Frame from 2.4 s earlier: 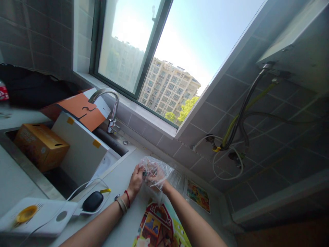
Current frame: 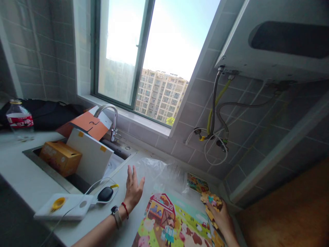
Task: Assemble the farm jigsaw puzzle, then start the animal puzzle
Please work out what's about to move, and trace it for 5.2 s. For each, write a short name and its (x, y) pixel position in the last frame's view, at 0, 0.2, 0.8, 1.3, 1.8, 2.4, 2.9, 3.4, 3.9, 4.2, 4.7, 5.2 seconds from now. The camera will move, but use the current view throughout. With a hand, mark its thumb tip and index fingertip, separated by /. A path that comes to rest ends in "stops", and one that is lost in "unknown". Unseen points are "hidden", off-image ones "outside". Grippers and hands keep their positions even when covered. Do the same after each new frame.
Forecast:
bunch of yellow-backed puzzle pieces: (214, 202) (214, 204) (215, 212) (212, 210) stops
teal puzzle piece: hidden hidden hidden hidden hidden (207, 215) (210, 206) (210, 210) (185, 209) (181, 212) (181, 212) (181, 215)
left hand: (142, 177)/(134, 165) (143, 190)/(143, 173) (153, 184)/(157, 173) (158, 177)/(158, 166) (156, 178)/(158, 169) (153, 182)/(158, 176) (165, 228)/(164, 230) (179, 214)/(179, 215) (175, 211)/(176, 203) (176, 215)/(177, 207) (176, 217)/(178, 209) (177, 220)/(178, 216)

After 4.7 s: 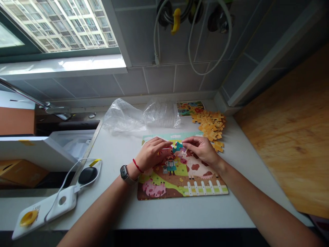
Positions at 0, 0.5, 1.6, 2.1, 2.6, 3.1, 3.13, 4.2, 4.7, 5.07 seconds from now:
teal puzzle piece: (176, 146) (177, 148) (167, 141) (166, 146) (167, 148) (167, 150) (167, 150) (164, 149) (161, 157) (161, 158)
cluster of blue puzzle pieces: hidden hidden (215, 129) (192, 138) (180, 148) (180, 150) (180, 150) (180, 147) (182, 152) (180, 156)
left hand: (172, 153)/(172, 146) (173, 155)/(174, 151) (166, 148)/(164, 145) (168, 153)/(163, 148) (171, 158)/(172, 143) (170, 154)/(170, 147) (169, 154)/(170, 147) (166, 149)/(167, 147) (154, 152)/(164, 152) (157, 150)/(165, 151)
right hand: (182, 144)/(181, 144) (180, 147)/(179, 145) (205, 128)/(210, 126) (189, 140)/(190, 138) (180, 159)/(178, 148) (180, 156)/(177, 148) (180, 156)/(177, 148) (187, 147)/(180, 144) (184, 156)/(178, 151) (185, 156)/(176, 154)

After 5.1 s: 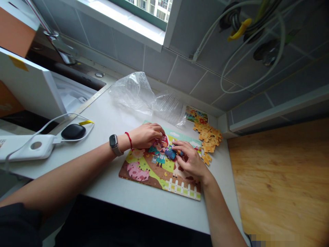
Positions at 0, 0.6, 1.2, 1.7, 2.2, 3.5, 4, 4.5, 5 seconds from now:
bunch of yellow-backed puzzle pieces: (209, 137) (209, 137) (209, 137) (209, 137) (206, 134) (201, 134) (200, 134) (198, 133) (197, 124)
teal puzzle piece: (155, 147) (155, 145) (157, 135) (159, 141) (159, 141) hidden hidden hidden hidden
cluster of blue puzzle pieces: (172, 153) (171, 151) (158, 163) (161, 162) stops
left hand: (155, 138)/(161, 142) (155, 153)/(160, 141) (158, 138)/(162, 133) (162, 143)/(163, 141) (164, 143)/(164, 142) (163, 139)/(162, 138) stops
right hand: (178, 155)/(171, 149) (169, 158)/(169, 143) (160, 170)/(158, 155) (204, 145)/(217, 137) (206, 133)/(212, 133) (203, 128)/(203, 129) unknown

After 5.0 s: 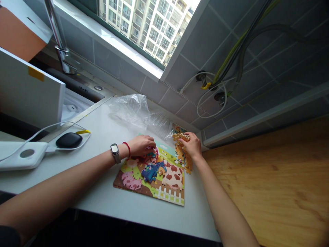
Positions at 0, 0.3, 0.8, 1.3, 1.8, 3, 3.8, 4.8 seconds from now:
bunch of yellow-backed puzzle pieces: (181, 139) (168, 155) (166, 166) stops
left hand: (154, 150)/(154, 150) (155, 151)/(154, 150) (158, 162)/(164, 153) (159, 158)/(160, 155) (158, 156)/(159, 155) (159, 155)/(160, 154) (159, 155)/(160, 155) (177, 147)/(188, 139)
right hand: (179, 138)/(183, 135) (170, 156)/(169, 150) (165, 177)/(167, 154) (180, 161)/(180, 156) (179, 161)/(180, 155) (181, 158)/(179, 154) (179, 161)/(180, 160) (183, 163)/(191, 151)

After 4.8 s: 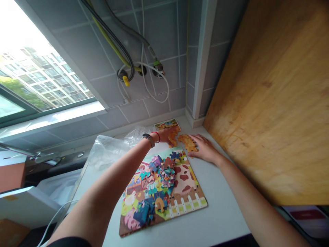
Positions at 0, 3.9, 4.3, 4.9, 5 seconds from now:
small handful of puzzle pieces: (173, 139) hidden (169, 135) (133, 178) (132, 177)
few yellow-backed puzzle pieces: (189, 143) (191, 143) (187, 140) (179, 148) (178, 148)
right hand: (188, 153)/(188, 136) (191, 142)/(195, 142) (187, 140)/(192, 143) (179, 148)/(185, 148) (178, 149)/(184, 148)

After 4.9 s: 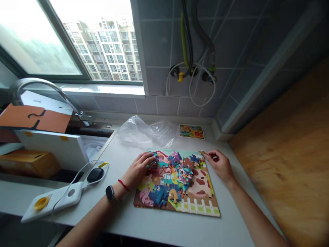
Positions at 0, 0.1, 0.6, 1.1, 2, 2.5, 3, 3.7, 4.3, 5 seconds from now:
bunch of yellow-backed puzzle pieces: (182, 172) (182, 172) (176, 169) (182, 172) (185, 171) (184, 172) (183, 170) (184, 171) (182, 170) (177, 169)
purple puzzle piece: (176, 157) (176, 157) (176, 157) (176, 157) (176, 157) (176, 157) (182, 164) (191, 158) (193, 163) (190, 174)
left hand: (146, 167)/(156, 159) (147, 171)/(157, 159) (155, 187)/(156, 155) (157, 169)/(160, 153) (172, 165)/(173, 162) (172, 163)/(172, 161) (176, 169)/(177, 160) (183, 180)/(181, 176) (177, 178)/(179, 169) (175, 166)/(176, 160)
right hand: (205, 153)/(208, 155) (204, 153)/(207, 155) (169, 170)/(164, 171) (181, 161)/(178, 159) (182, 174)/(180, 160) (182, 168)/(180, 158) (182, 172)/(179, 160) (190, 163)/(190, 154) (192, 168)/(192, 161) (188, 172)/(191, 170)

